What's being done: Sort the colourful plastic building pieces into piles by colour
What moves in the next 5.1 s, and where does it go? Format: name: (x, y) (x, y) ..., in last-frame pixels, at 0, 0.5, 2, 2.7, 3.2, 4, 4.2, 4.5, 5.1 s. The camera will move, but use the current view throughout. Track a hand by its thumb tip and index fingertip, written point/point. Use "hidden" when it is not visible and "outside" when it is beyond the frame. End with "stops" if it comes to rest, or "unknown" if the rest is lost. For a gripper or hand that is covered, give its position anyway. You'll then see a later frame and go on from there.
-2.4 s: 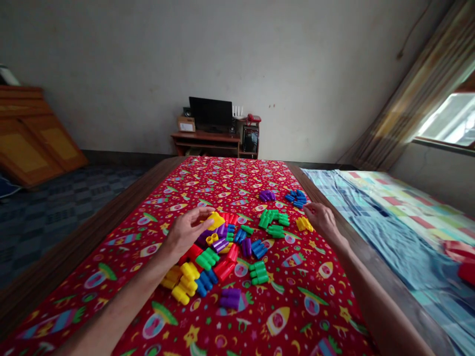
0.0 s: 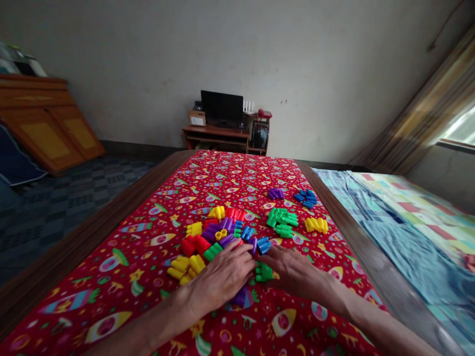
green building piece: (263, 272) (287, 215) hidden hidden hidden hidden hidden hidden hidden
purple building piece: (212, 231) (212, 231) (255, 201) (269, 200) (277, 199) stops
yellow building piece: (221, 234) (221, 234) (221, 234) (213, 222) (242, 236) (270, 206) (307, 208) (315, 220) (315, 220)
yellow building piece: hidden hidden hidden hidden hidden (220, 213) (220, 213) (221, 219) (261, 228)
left hand: (250, 272)/(256, 273) (233, 244)/(243, 239) (217, 220)/(218, 215) (224, 225)/(227, 209) (225, 227)/(229, 225) (215, 218)/(222, 210) (217, 218)/(222, 209) (217, 220)/(218, 218) (243, 233)/(244, 231)
right hand: (269, 284)/(259, 265) (285, 218)/(283, 211) (254, 203)/(250, 195) (256, 202)/(251, 205) (237, 234)/(231, 232) (275, 207)/(271, 207) (309, 204)/(305, 203) (316, 210)/(314, 213) (264, 234)/(257, 231)

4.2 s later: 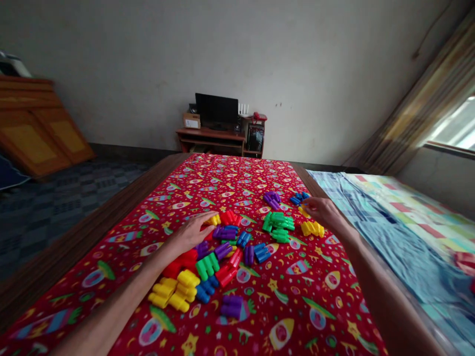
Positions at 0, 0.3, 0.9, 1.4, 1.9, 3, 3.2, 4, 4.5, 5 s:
yellow building piece: (304, 212) (311, 224) (311, 224) (311, 224) hidden hidden hidden hidden hidden hidden
yellow building piece: (215, 220) (215, 225) (257, 235) (321, 235) (321, 235) hidden hidden hidden hidden hidden
yellow building piece: (210, 223) (210, 223) (210, 223) (210, 223) (213, 227) (315, 223) (314, 224) (312, 226) (312, 226) hidden
purple building piece: hidden hidden (188, 243) hidden hidden (190, 237) (193, 229) (271, 199) stops
yellow building piece: (184, 237) (184, 237) (184, 237) (184, 237) (184, 237) (184, 237) (184, 237) (205, 236) stops
left hand: (212, 225)/(217, 215) (212, 226)/(212, 224) (238, 240)/(239, 237) (204, 230)/(209, 222) (211, 237)/(215, 219) (197, 242)/(203, 229) (201, 235)/(205, 225) (213, 237)/(218, 229) stops
right hand: (305, 207)/(301, 206) (313, 213)/(310, 216) (260, 241)/(253, 237) (322, 220)/(321, 224) (240, 231)/(236, 236) (311, 223)/(309, 220) (286, 225)/(283, 229) (258, 239)/(249, 233) (272, 241)/(268, 244) (238, 223)/(237, 220)

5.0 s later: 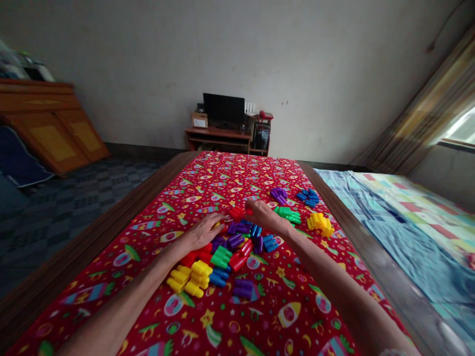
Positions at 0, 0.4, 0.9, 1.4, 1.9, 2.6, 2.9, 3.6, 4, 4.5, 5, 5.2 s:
yellow building piece: (217, 224) (217, 223) (215, 216) (244, 218) (325, 218) (325, 218) (325, 218) hidden hidden hidden hidden hidden
red building piece: (246, 212) (305, 238) (307, 242) (309, 245) (310, 248) hidden hidden hidden hidden hidden hidden hidden
red building piece: (236, 214) (236, 214) (236, 214) (236, 214) (236, 214) (238, 211) (242, 208) (313, 245) (318, 246) (318, 246) (318, 246) hidden
red building piece: (220, 228) (220, 228) (220, 228) (219, 227) (218, 227) (217, 224) (217, 224) (230, 220) (269, 241) (329, 258) (329, 258) hidden
red building piece: (246, 247) (246, 247) (246, 247) (246, 247) (246, 247) (246, 247) (246, 247) (246, 247) (246, 247) (246, 247) (263, 242) (271, 239)
left hand: (225, 225)/(230, 222) (224, 225)/(229, 222) (223, 219)/(218, 204) (231, 220)/(231, 201) (222, 224)/(225, 221) (220, 223)/(220, 218) (219, 224)/(221, 218) (231, 223)/(229, 215) (254, 247)/(254, 242) (232, 229)/(235, 225) (229, 238)/(234, 236) (242, 246)/(241, 243)
right hand: (247, 216)/(246, 213) (299, 247)/(300, 244) (267, 238)/(262, 238) (247, 218)/(250, 219) (328, 211)/(332, 218) (240, 214)/(241, 216) (242, 217)/(239, 214) (312, 240)/(309, 241) (280, 249)/(270, 242) (333, 247)/(330, 249) (247, 254)/(240, 254) (272, 242)/(271, 245)

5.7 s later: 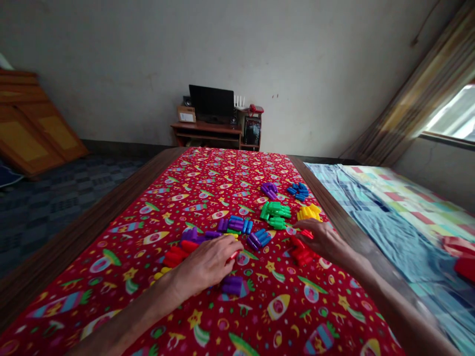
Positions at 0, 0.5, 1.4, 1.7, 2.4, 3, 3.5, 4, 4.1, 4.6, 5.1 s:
purple building piece: (235, 224) (235, 224) (235, 224) (235, 224) (235, 224) (253, 189) (267, 188) (264, 187) (264, 187) (264, 187) hidden
purple building piece: (223, 225) (223, 225) (223, 225) (223, 225) (223, 225) (223, 225) (223, 225) (223, 225) (223, 225) (221, 224) (271, 187)
left hand: (231, 258)/(243, 253) (238, 245)/(239, 243) (212, 224)/(216, 227) (211, 222)/(215, 227) (209, 223)/(215, 227) (208, 222)/(216, 227) (209, 222)/(216, 228) (209, 221)/(216, 228) (209, 222)/(216, 228) (208, 221)/(213, 213) (208, 221)/(215, 218)
right hand: (299, 237)/(293, 232) (272, 242)/(271, 246) (247, 250)/(239, 249) (251, 234)/(245, 235) (247, 203)/(244, 206) (256, 197)/(257, 196) (274, 193)/(274, 190) (271, 194)/(274, 192) (257, 193)/(261, 196) (225, 222)/(222, 223) (276, 179)/(277, 185)

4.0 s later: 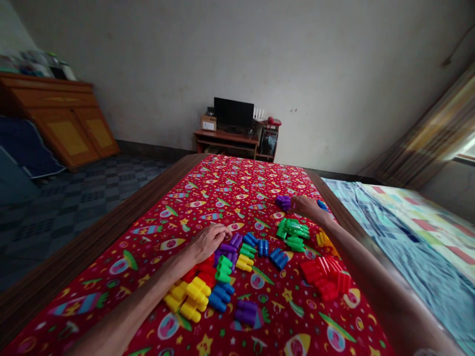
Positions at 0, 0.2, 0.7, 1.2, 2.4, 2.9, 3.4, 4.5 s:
purple building piece: (237, 240) (237, 240) (238, 237) (289, 202) hidden hidden hidden hidden
blue building piece: (251, 239) (251, 239) (251, 239) (251, 239) (288, 199) hidden hidden hidden
blue building piece: (263, 248) (263, 248) (263, 248) (263, 248) (263, 248) (263, 248) (269, 231) (322, 209)
blue building piece: (279, 259) (279, 259) (279, 259) (279, 259) (279, 259) (279, 259) (279, 259) (280, 270)
left hand: (226, 233)/(231, 240) (226, 234)/(231, 241) (225, 232)/(229, 224) (225, 233)/(231, 230) stops
right hand: (290, 210)/(292, 208) (276, 208)/(279, 211) (242, 236)/(238, 236) (295, 194)/(295, 201) (289, 206)/(286, 200) (291, 213)/(286, 213) (269, 237)/(263, 228) (275, 276)/(262, 269)

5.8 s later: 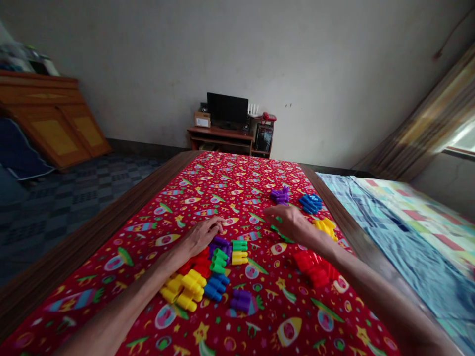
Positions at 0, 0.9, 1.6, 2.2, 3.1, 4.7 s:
purple building piece: (220, 242) (227, 227) (234, 213) (284, 198) hidden hidden
purple building piece: hidden (203, 235) (210, 226) (215, 219) (276, 184) hidden
left hand: (220, 227)/(225, 225) (215, 280)/(223, 256) (217, 224)/(221, 223) (213, 219)/(215, 210) (232, 229)/(236, 223) (220, 225)/(221, 229)
right hand: (269, 219)/(264, 221) (237, 245)/(231, 243) (238, 217)/(232, 216) (289, 202)/(283, 200) (279, 185)/(275, 186) unknown

